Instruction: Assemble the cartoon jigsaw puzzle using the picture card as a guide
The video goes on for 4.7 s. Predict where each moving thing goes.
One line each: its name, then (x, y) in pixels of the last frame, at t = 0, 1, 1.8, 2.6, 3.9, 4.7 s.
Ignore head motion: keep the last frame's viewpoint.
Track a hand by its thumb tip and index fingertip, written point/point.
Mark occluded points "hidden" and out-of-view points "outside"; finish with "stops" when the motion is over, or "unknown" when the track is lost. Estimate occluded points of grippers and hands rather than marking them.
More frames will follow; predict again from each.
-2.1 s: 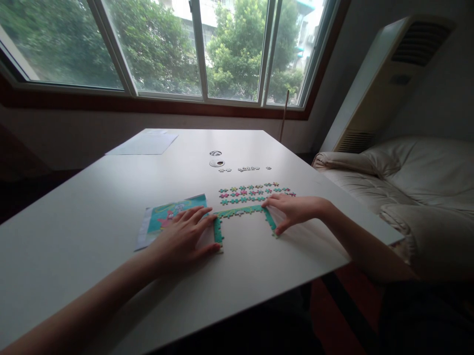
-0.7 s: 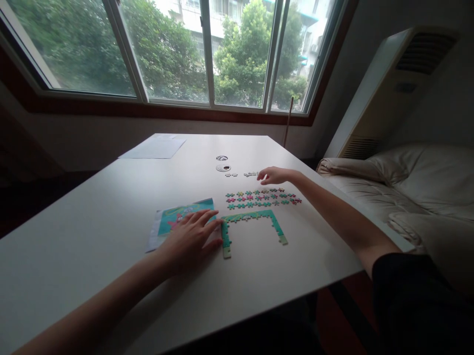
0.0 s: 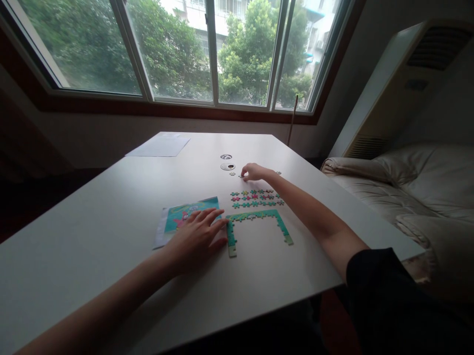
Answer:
pale green jigsaw piece: hidden (268, 177) (263, 184) (240, 248) stops
left hand: (225, 237)/(229, 224) (225, 237)/(229, 225) (225, 236)/(229, 224) (228, 243)/(229, 225) (230, 256)/(241, 254) (231, 257)/(238, 254)
right hand: (244, 181)/(242, 177) (271, 179)/(269, 177) (264, 189)/(264, 185) (244, 252)/(242, 248) (255, 238)/(253, 239) (255, 208)/(251, 207)

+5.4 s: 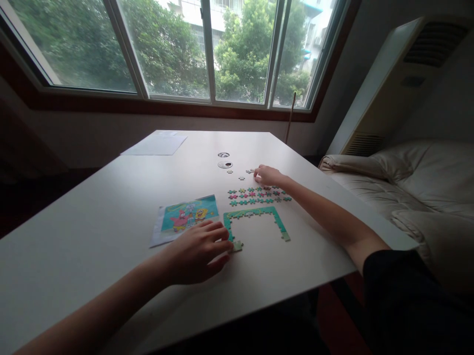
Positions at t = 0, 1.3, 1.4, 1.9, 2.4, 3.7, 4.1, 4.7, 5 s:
yellow and pink jigsaw piece: (253, 171) (256, 177) (253, 179) (242, 243) stops
yellow-green jigsaw piece: (230, 173) (230, 173) (230, 173) (230, 173) (230, 173) (230, 173) (229, 174) (232, 185) (247, 230)
left hand: (226, 256)/(231, 255) (227, 255)/(232, 253) (227, 256)/(233, 253) (228, 257)/(236, 254) (227, 257)/(237, 254) (235, 267)/(243, 266) stops
right hand: (254, 179)/(254, 177) (255, 181)/(256, 177) (252, 185)/(252, 180) (248, 249)/(245, 243) (245, 247)/(242, 241) (230, 174)/(230, 172) (229, 177)/(231, 174) (233, 190)/(233, 186) (251, 234)/(248, 228)

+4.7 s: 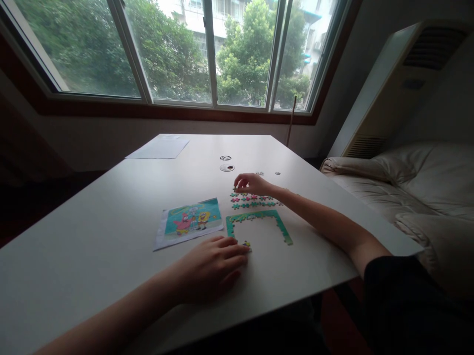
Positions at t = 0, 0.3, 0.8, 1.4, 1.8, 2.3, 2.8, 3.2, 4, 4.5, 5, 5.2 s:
yellow-green jigsaw piece: (236, 188) (250, 234) (254, 240) (250, 244) (249, 246) (249, 247) (252, 245) stops
green and black jigsaw piece: (278, 174) (278, 174) (278, 174) (278, 174) (278, 174) (278, 174) (278, 174) (278, 174) (278, 174) (271, 180) (262, 239) (261, 242)
left hand: (238, 272)/(248, 268) (238, 273)/(249, 268) (239, 273)/(250, 268) (239, 273)/(249, 269) (239, 273)/(249, 269) (239, 272)/(250, 268) (239, 272)/(249, 267) (239, 273)/(250, 269) (239, 272)/(249, 268) (245, 269)/(249, 267) (248, 278)/(260, 267) (247, 277)/(260, 267)
right hand: (236, 193)/(236, 189) (254, 238)/(251, 231) (258, 246)/(254, 238) (254, 248)/(251, 244) (254, 248)/(251, 246) (253, 250)/(253, 247) (254, 251)/(253, 247) (264, 198)/(262, 198) (277, 177)/(278, 175) (271, 184)/(272, 181) (264, 244)/(262, 240) (264, 244)/(262, 240)

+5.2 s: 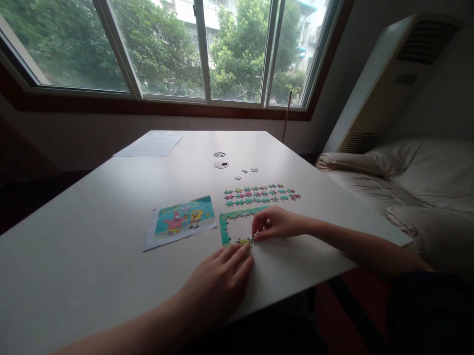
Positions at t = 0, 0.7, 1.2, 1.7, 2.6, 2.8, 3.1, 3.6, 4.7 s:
light blue-green jigsaw piece: (256, 170) (256, 170) (256, 170) (256, 170) (256, 170) (256, 169) (259, 172) (252, 237) (253, 239)
left hand: (240, 275)/(253, 264) (246, 279)/(257, 264) (251, 277)/(260, 260) stops
right hand: (257, 241)/(256, 237) (261, 244)/(257, 239) (269, 247)/(264, 236) (266, 245)/(264, 237) (260, 172)/(258, 168) (255, 172)/(256, 168) (258, 174)/(259, 171) (256, 237)/(256, 232) (261, 240)/(259, 232)

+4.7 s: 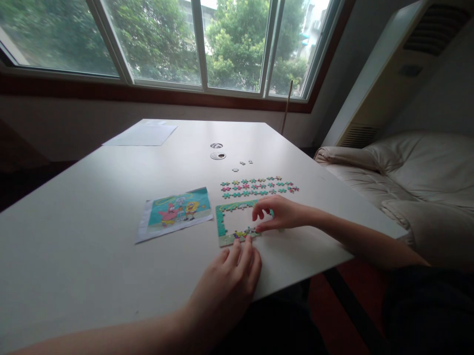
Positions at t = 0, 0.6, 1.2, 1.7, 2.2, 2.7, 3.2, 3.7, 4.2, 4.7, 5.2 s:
right hand: (258, 232)/(256, 224) (261, 237)/(253, 230) (262, 238)/(253, 235) (263, 237)/(260, 230) (263, 238)/(256, 235) (266, 232)/(261, 227) (265, 235)/(261, 231) (264, 232)/(260, 233) (267, 232)/(263, 228) (281, 221)/(270, 208) (277, 220)/(266, 207)

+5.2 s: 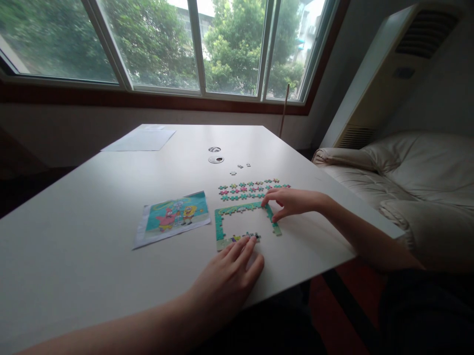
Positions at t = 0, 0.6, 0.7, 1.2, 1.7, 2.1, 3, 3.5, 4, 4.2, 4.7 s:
small green jigsaw piece: (241, 166) (241, 166) (241, 166) (241, 166) (238, 170) (240, 175) (257, 231) (261, 234) stops
right hand: (274, 223)/(263, 210) (268, 213)/(260, 206) (264, 202)/(257, 198) (243, 170)/(242, 166) (242, 173)/(242, 172) (246, 178)/(244, 176) (259, 234)/(254, 230) (265, 243)/(261, 234) (267, 242)/(260, 235) (270, 232)/(259, 235) (268, 229)/(262, 237)

